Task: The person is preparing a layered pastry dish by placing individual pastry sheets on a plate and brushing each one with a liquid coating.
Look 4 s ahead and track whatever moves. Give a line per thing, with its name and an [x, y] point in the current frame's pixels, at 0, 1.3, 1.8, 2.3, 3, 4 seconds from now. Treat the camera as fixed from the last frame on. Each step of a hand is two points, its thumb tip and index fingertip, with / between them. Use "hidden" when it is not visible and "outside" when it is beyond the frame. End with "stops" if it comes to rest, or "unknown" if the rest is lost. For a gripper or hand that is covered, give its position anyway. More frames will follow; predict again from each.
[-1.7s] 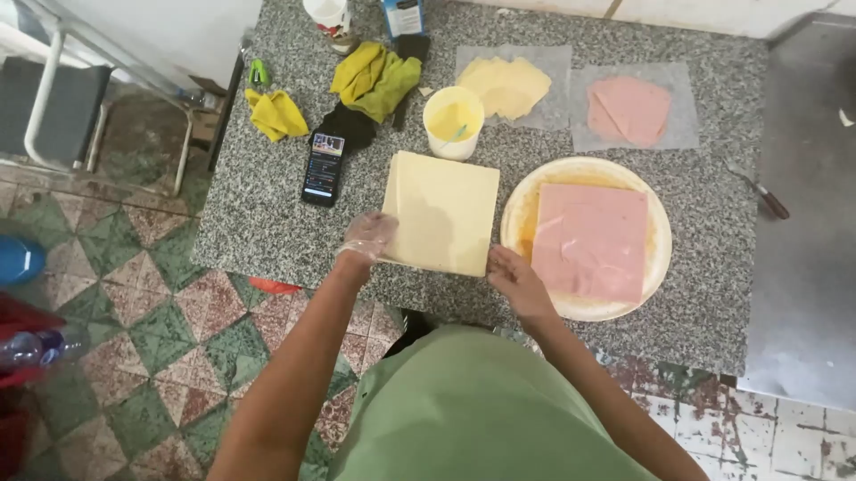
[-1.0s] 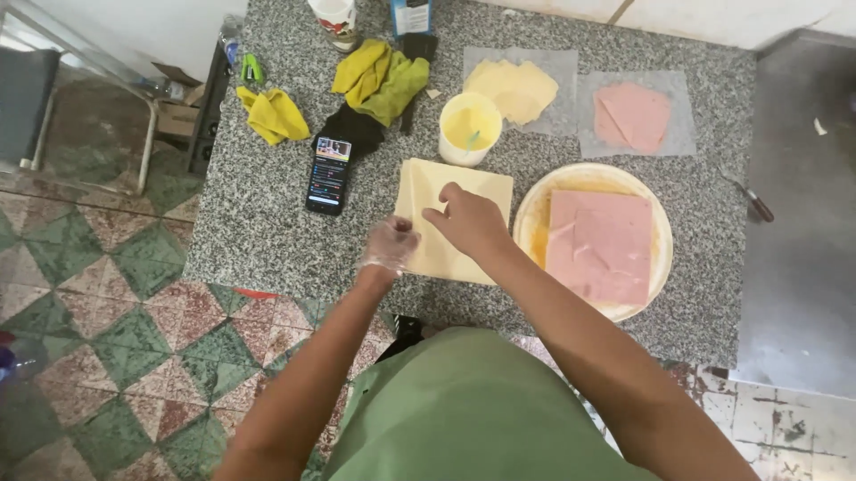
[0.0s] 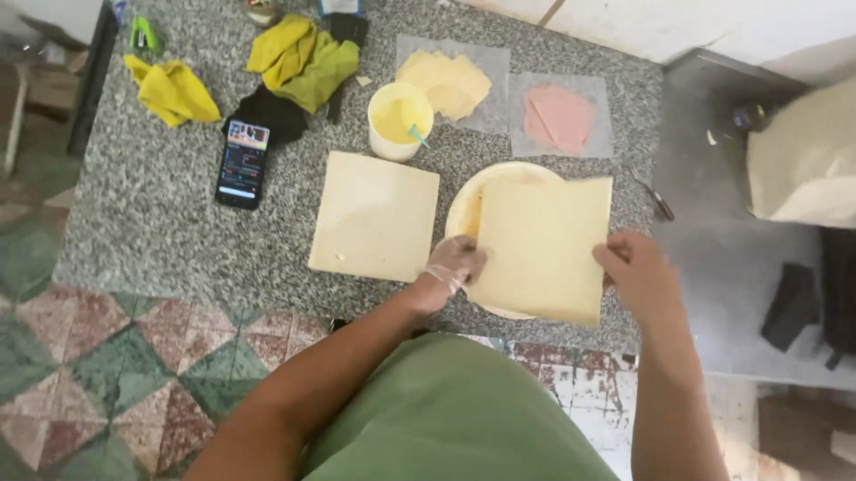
left hand: [485, 249]/[484, 248] [485, 250]/[476, 241] [491, 253]/[482, 246] [521, 241]/[518, 209] [533, 234]/[522, 198] [522, 216]/[516, 189]
right hand: [597, 249]/[604, 249] [590, 270]/[594, 251] [582, 273]/[585, 256] [562, 243]/[575, 211] [537, 233]/[552, 203] [539, 216]/[556, 192]

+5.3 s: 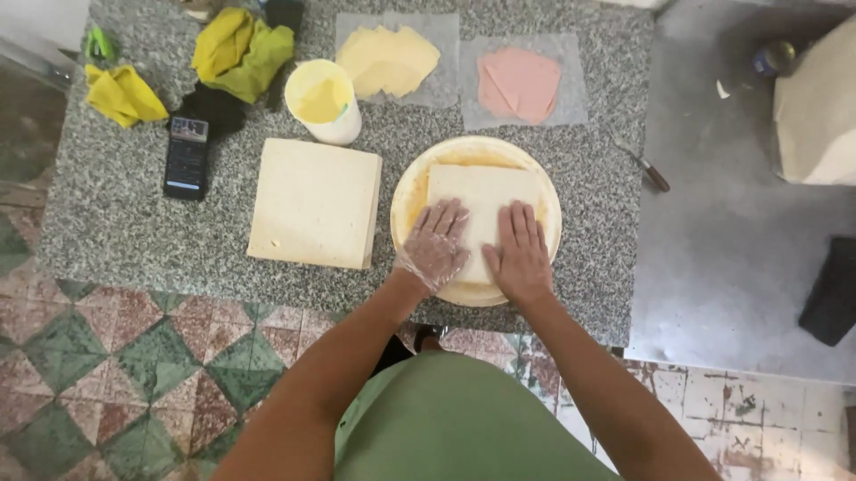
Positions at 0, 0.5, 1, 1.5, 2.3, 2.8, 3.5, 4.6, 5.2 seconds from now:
square pale pastry sheet: [316, 203] [316, 203] [316, 203] [316, 203] [314, 202] [294, 192] [466, 234] [474, 227] [474, 229]
left hand: [467, 257]/[465, 215] [460, 264]/[464, 226] [449, 272]/[452, 230] [221, 273]/[233, 277] [261, 227]/[258, 215] [287, 247]/[306, 217] [425, 237]/[430, 229] [424, 220]/[416, 210] [423, 230]/[419, 217]
right hand: [481, 247]/[503, 208] [508, 270]/[518, 234] [517, 276]/[529, 240] [500, 320]/[500, 293] [331, 263]/[339, 235] [239, 205]/[287, 184] [505, 252]/[518, 240] [525, 252]/[533, 236] [526, 261]/[532, 235]

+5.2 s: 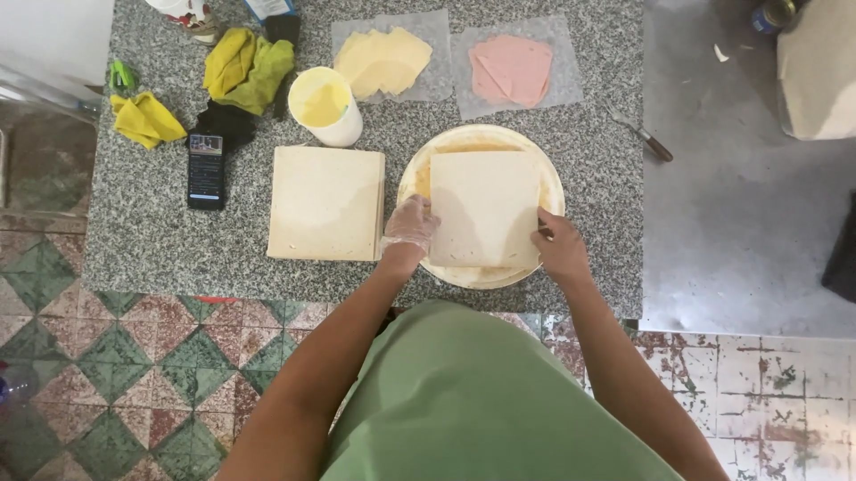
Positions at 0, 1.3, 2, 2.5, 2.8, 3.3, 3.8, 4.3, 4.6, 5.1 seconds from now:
yellow and green cloth: [249, 69] [249, 69] [249, 69] [249, 69] [249, 69] [249, 69] [229, 50] [249, 43] [178, 32] [214, 127]
left hand: [435, 215]/[430, 204] [453, 275]/[462, 240] [455, 260]/[461, 245] [376, 273]/[361, 286] [326, 273]/[327, 264] [195, 167]/[203, 171] [221, 70]/[208, 22] [212, 45]/[218, 27] [117, 35]/[123, 15] [38, 116]/[38, 97]
right hand: [536, 235]/[541, 210] [504, 181]/[508, 148] [503, 176]/[500, 148] [535, 287]/[541, 259] [526, 259]/[530, 235] [450, 259]/[454, 237] [437, 309]/[439, 290] [331, 268]/[344, 244] [170, 136]/[214, 71] [154, 78]/[182, 79]

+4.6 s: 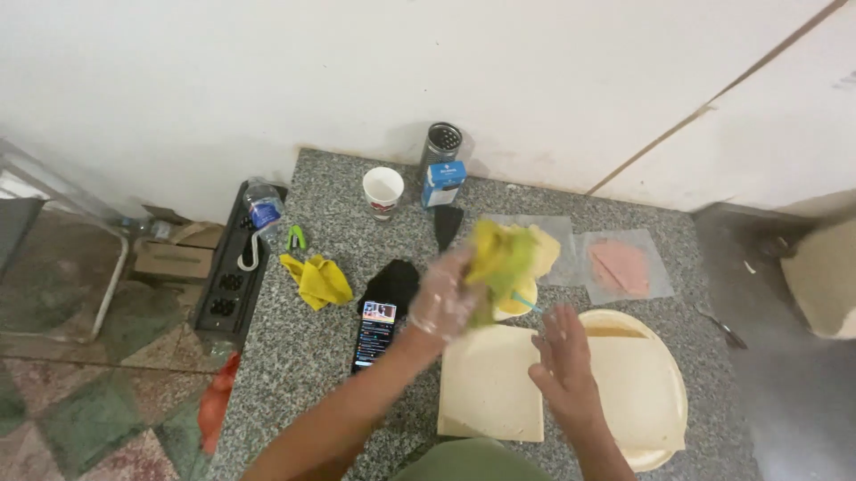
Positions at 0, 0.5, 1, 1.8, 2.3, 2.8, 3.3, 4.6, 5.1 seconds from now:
yellow and green cloth: [499, 263] [522, 343] [487, 348] [384, 295] [382, 350] [366, 364] [360, 361] [328, 311] [329, 202]
left hand: [475, 271]/[477, 254] [468, 356]/[467, 338] [499, 360]/[482, 311] [387, 285]/[378, 263] [387, 335]/[382, 310] [364, 350]/[357, 322] [360, 345]/[353, 321] [329, 302]/[313, 279] [323, 186]/[297, 169]
right hand: [533, 365]/[561, 310] [529, 317]/[528, 311] [529, 295]/[502, 285] [482, 439]/[441, 394] outside/[432, 451] [463, 326]/[430, 314] [493, 363]/[459, 346] [566, 465]/[542, 442] outside/[587, 479]

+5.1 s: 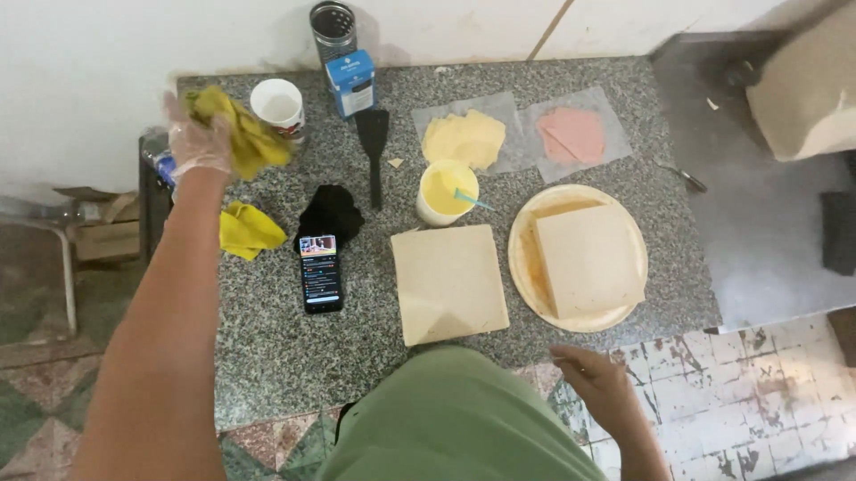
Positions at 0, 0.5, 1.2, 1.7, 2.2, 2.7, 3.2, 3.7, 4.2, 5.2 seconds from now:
white tub of yellow spread: [447, 192] [447, 192] [447, 192] [443, 185] [458, 187] [470, 190] [491, 189] [530, 192] stops
light blue pastry brush: [472, 200] [472, 200] [463, 174] [444, 177] [464, 170] [478, 178] [509, 185] [567, 190] [585, 195] [658, 247]
left hand: [203, 112]/[165, 97] [292, 236]/[265, 227] [376, 271]/[373, 262] [398, 207]/[430, 193] [414, 205]/[441, 205] [453, 188]/[455, 178] [471, 194]/[470, 181] [514, 201]/[512, 182] [378, 310]/[371, 305] [379, 341]/[372, 333]
right hand: [560, 366]/[552, 348] [532, 311]/[535, 287] [465, 171]/[462, 171] [461, 182]/[456, 178] [469, 165]/[467, 166] [487, 171]/[479, 174] [514, 182]/[510, 182] [548, 181]/[542, 179] [552, 180]/[551, 188] [667, 241]/[659, 242]

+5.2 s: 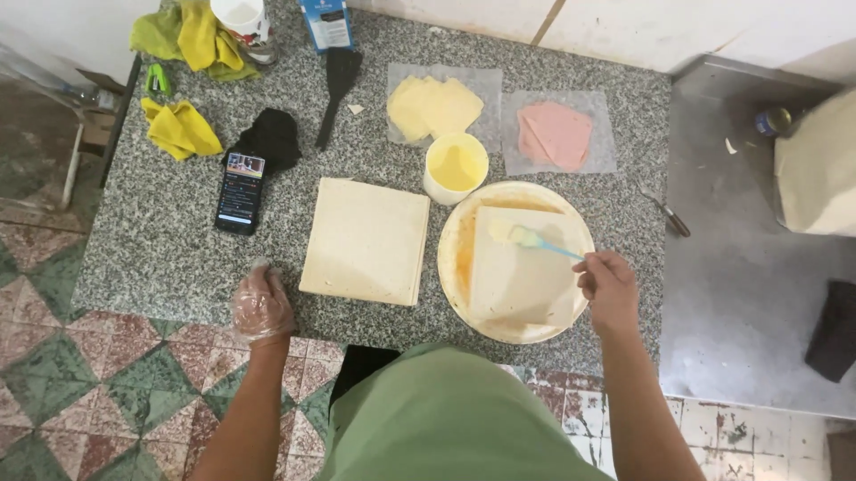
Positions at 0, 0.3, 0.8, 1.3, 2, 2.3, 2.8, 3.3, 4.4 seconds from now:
light blue pastry brush: [554, 249] [535, 249] [518, 295] [546, 255] [527, 241] [530, 216] [540, 217] [535, 218] [550, 254]
right hand: [590, 259]/[584, 258] [551, 275]/[543, 261] [525, 341]/[521, 322] [543, 280]/[538, 260] [538, 238]/[532, 237] [538, 214]/[535, 212] [541, 214]/[540, 214] [542, 218]/[542, 215] [554, 265]/[550, 251]

